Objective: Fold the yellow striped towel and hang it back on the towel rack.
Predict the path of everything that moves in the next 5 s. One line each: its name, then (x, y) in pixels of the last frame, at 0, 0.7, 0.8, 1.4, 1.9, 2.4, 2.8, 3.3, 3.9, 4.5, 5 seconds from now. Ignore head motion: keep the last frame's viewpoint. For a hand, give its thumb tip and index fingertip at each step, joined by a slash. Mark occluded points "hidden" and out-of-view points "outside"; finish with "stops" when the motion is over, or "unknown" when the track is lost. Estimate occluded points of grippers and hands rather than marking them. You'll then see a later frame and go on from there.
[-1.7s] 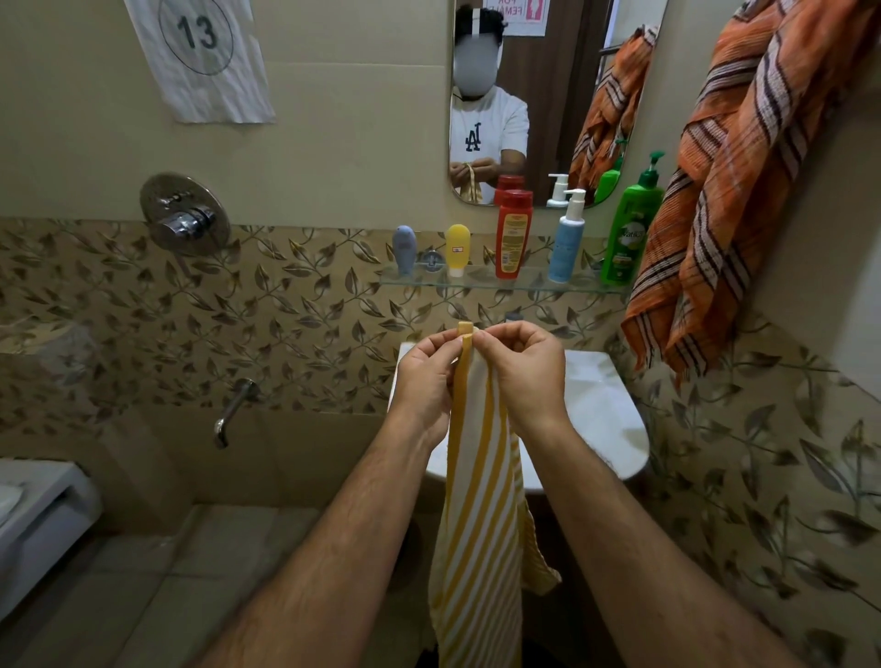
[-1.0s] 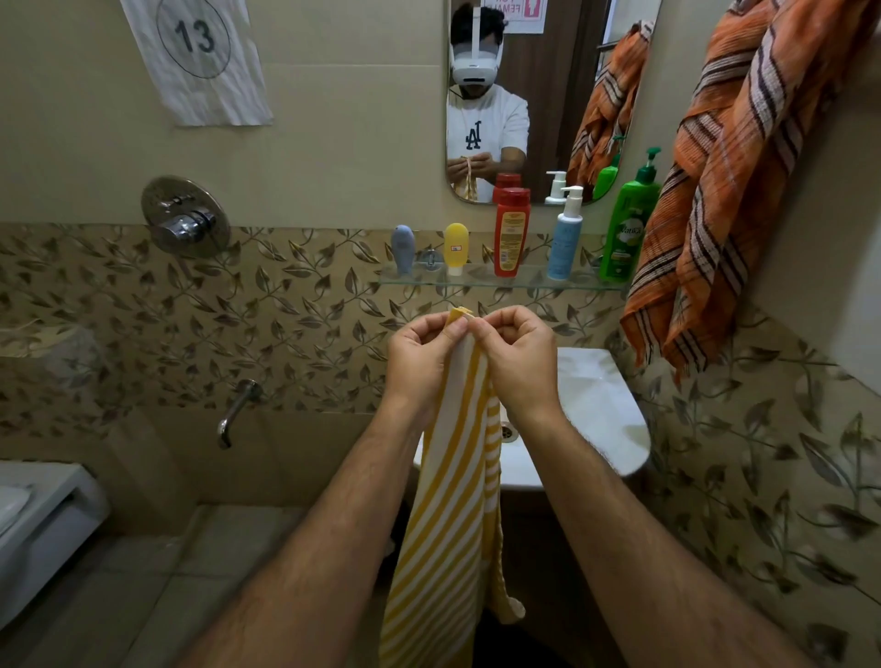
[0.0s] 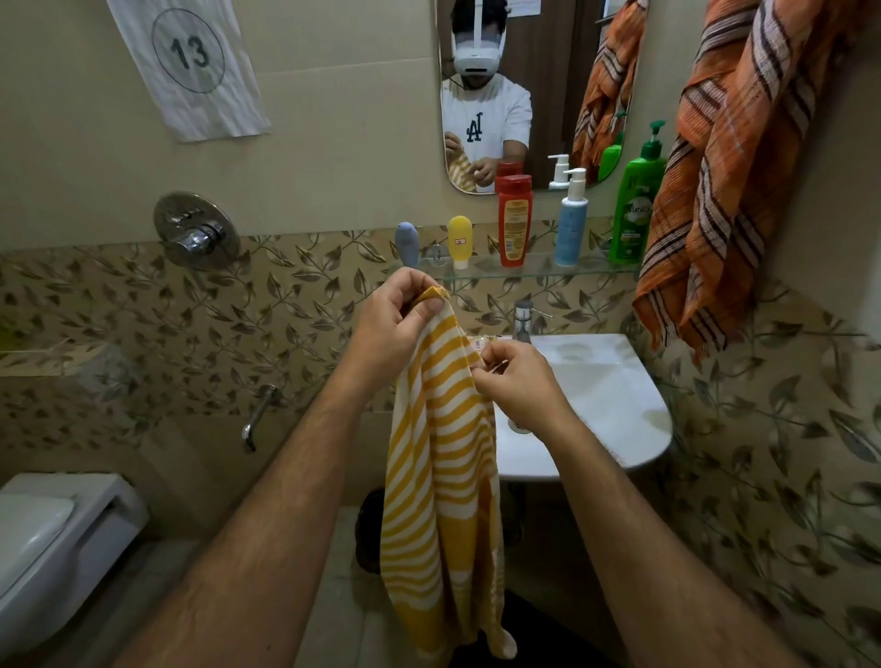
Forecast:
yellow and white striped towel: (443, 482) (442, 458) (444, 454) (470, 417) (488, 419) (490, 419) (488, 429) (495, 444) (496, 450) (512, 467) (512, 474)
left hand: (439, 296)/(443, 294) (431, 253)/(433, 254) (436, 247)/(438, 248) (433, 225)/(439, 224) (417, 239)/(419, 237) (429, 230)/(433, 228) (356, 258)/(357, 257) (331, 331)/(333, 331) (355, 330)/(356, 331) (463, 341)/(445, 355) (476, 351)/(469, 355)
right hand: (470, 370)/(479, 380) (459, 364)/(451, 371) (445, 375)/(451, 373) (507, 381)/(501, 380) (520, 393)/(515, 393) (520, 391)/(516, 385) (531, 379)/(529, 393) (533, 327)/(532, 340) (535, 334)/(545, 346) (464, 359)/(474, 344) (474, 360)/(485, 364)

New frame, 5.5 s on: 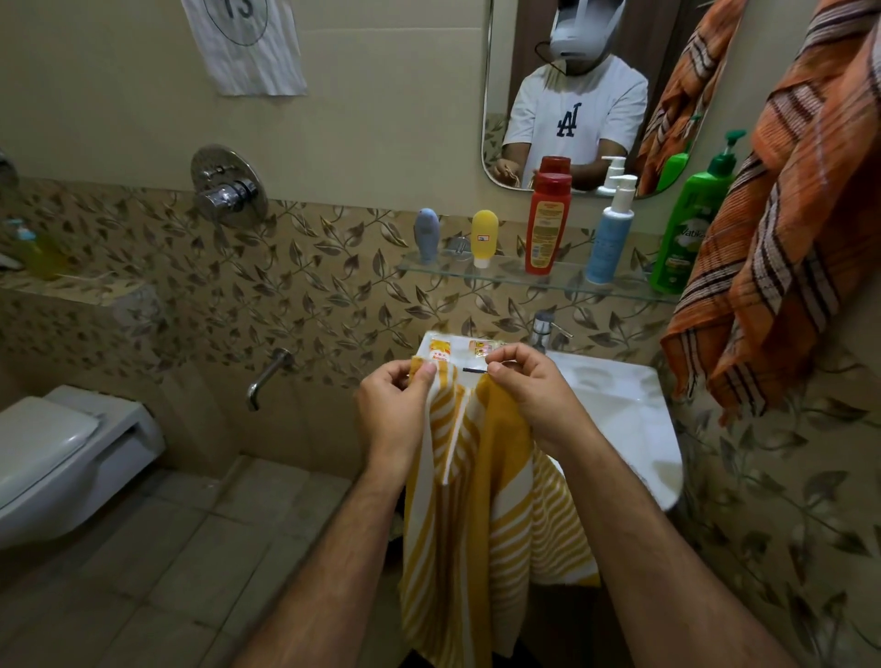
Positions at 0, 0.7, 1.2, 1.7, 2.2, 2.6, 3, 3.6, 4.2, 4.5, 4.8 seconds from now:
yellow and white striped towel: (479, 510) (513, 520) (486, 496) (444, 462) (443, 472) (460, 459) (463, 465) (471, 469) (463, 465) (457, 464) (452, 475)
left hand: (428, 360)/(427, 367) (498, 379)/(496, 386) (456, 336)/(461, 337) (410, 300)/(416, 297) (400, 296)/(401, 288) (422, 292)/(424, 286) (429, 292)/(432, 286) (410, 290)/(414, 284) (406, 262)/(407, 259) (404, 259)/(406, 257) (422, 264)/(419, 261)
right hand: (487, 366)/(483, 362) (490, 374)/(499, 365) (517, 427)/(522, 419) (462, 446)/(455, 433) (444, 418)/(441, 409) (464, 392)/(474, 382) (476, 392)/(478, 396) (489, 390)/(498, 399) (492, 424)/(481, 413) (485, 421)/(488, 400) (461, 423)/(459, 384)

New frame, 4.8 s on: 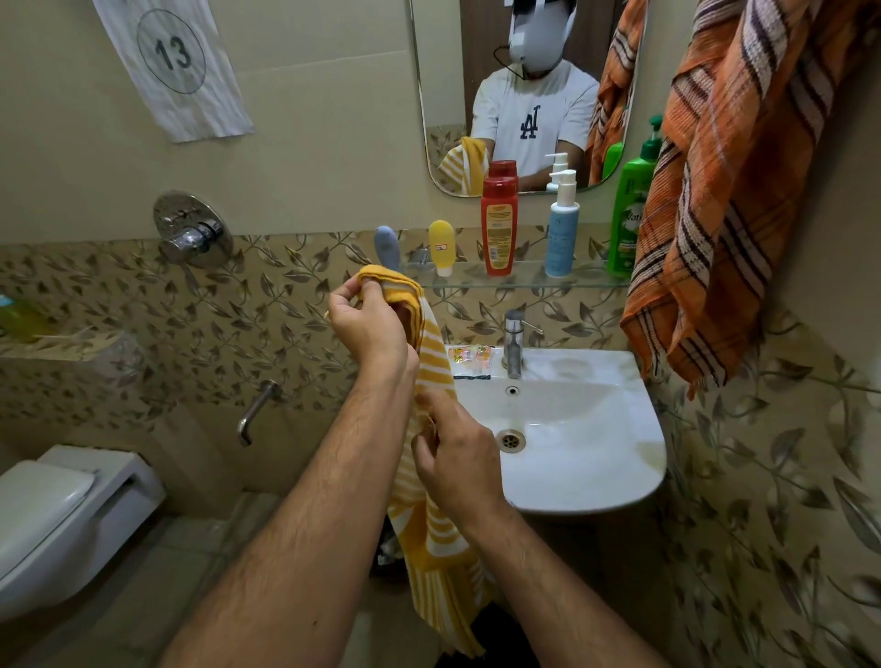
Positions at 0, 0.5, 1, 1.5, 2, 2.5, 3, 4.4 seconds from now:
yellow and white striped towel: (416, 482) (436, 478) (434, 464) (429, 445) (456, 474) (450, 491) (474, 497) (422, 470)
left hand: (365, 280)/(361, 279) (390, 274)/(386, 272) (364, 277)/(359, 277) (337, 278)/(333, 275) (327, 340)/(324, 335) (353, 344)/(354, 333) (448, 373)/(449, 372) (369, 330)/(375, 328)
right hand: (421, 430)/(414, 392) (422, 370)/(441, 384) (457, 393)/(467, 367) (490, 407)/(484, 414) (476, 372)/(481, 379) (500, 337)/(498, 359) (444, 376)/(443, 378) (451, 433)/(472, 443)

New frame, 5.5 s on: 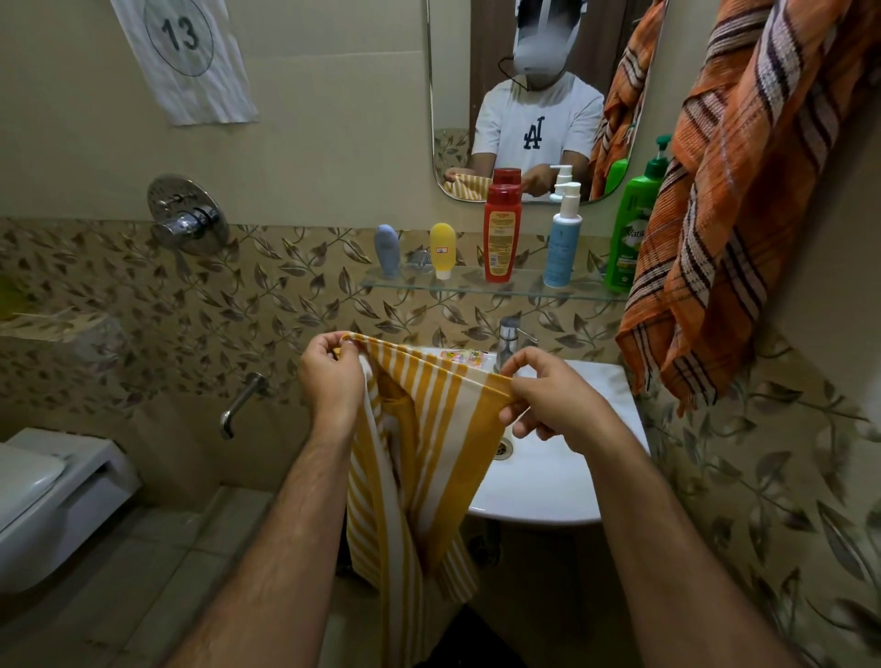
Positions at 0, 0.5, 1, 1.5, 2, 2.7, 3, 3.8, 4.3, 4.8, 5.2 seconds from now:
yellow and white striped towel: (420, 468) (425, 473) (440, 491) (433, 551) (355, 568) outside outside (356, 624) (394, 591) (427, 550) (451, 528)
left hand: (344, 340)/(347, 333) (343, 340)/(346, 334) (358, 384)/(366, 381) (333, 392)/(334, 392) (319, 442)/(318, 453) (349, 505)/(347, 512) (343, 510)/(351, 517) (371, 472)/(385, 480) (403, 441)/(412, 438) (425, 417)/(429, 418) (442, 412)/(448, 410)
right hand: (515, 388)/(500, 375) (496, 389)/(508, 376) (505, 350)/(515, 364) (520, 374)/(525, 377) (454, 473)/(430, 458) (340, 533)/(341, 544) (345, 523)/(344, 529) (367, 484)/(373, 488) (405, 438)/(411, 445) (419, 449)/(418, 443) (443, 414)/(456, 413)

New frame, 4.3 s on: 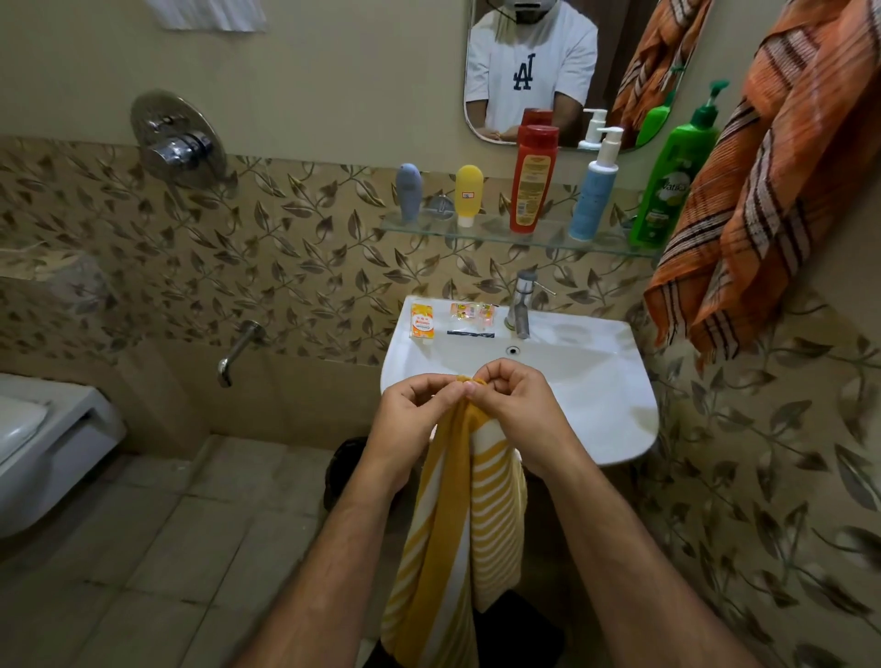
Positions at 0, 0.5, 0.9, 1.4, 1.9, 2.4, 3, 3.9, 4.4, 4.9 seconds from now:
yellow and white striped towel: (458, 523) (486, 486) (505, 467) (511, 475) (452, 457) (396, 451) (389, 496) (361, 471) (386, 473) (386, 461)
left hand: (462, 383)/(466, 382) (475, 362)/(477, 364) (493, 358)/(497, 355) (474, 349)/(479, 347) (400, 318)/(410, 316) (357, 293)/(367, 294) (242, 347)/(249, 346) (221, 319)/(235, 320) (244, 318)/(254, 318) (251, 308)/(261, 307)
right hand: (462, 381)/(469, 388) (477, 392)/(480, 386) (496, 359)/(509, 358) (492, 363)/(498, 364) (514, 466)/(529, 484) (482, 498)/(483, 503) (543, 413)/(518, 405) (534, 425)/(501, 427) (546, 410)/(507, 397) (523, 412)/(533, 421)

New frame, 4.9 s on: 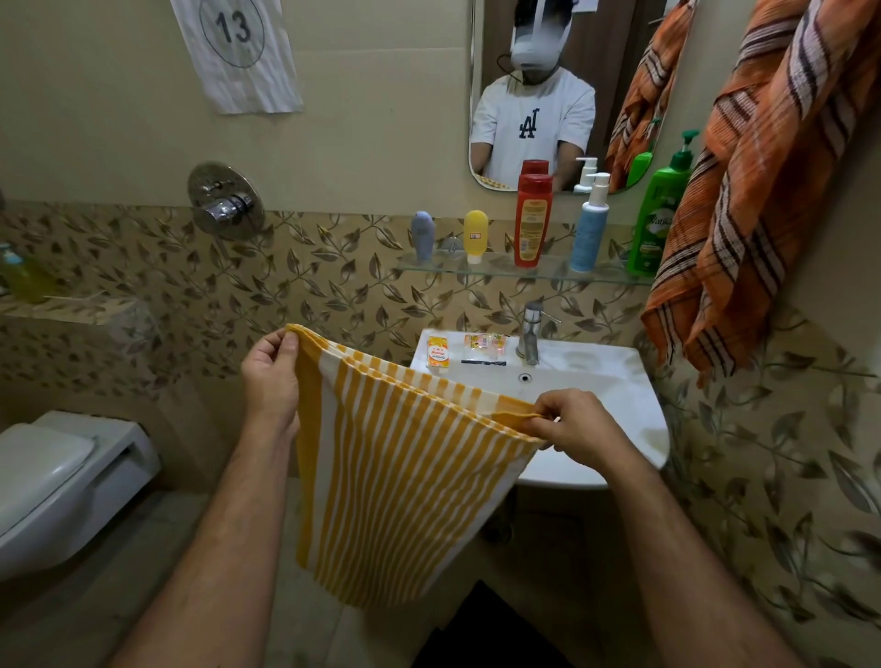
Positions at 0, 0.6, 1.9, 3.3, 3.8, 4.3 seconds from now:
yellow and white striped towel: (402, 468) (415, 461) (479, 439) (515, 387) (511, 333) (496, 381)
left hand: (288, 335)/(297, 334) (299, 346)/(305, 342) (316, 365)/(323, 354) (371, 213)/(372, 200) (389, 278)/(442, 285) (437, 306)/(498, 322)
right hand: (526, 425)/(535, 433) (564, 412)/(563, 404) (560, 331)/(553, 304) (585, 264)/(578, 260) (534, 145)/(519, 155) (554, 240)/(541, 251)

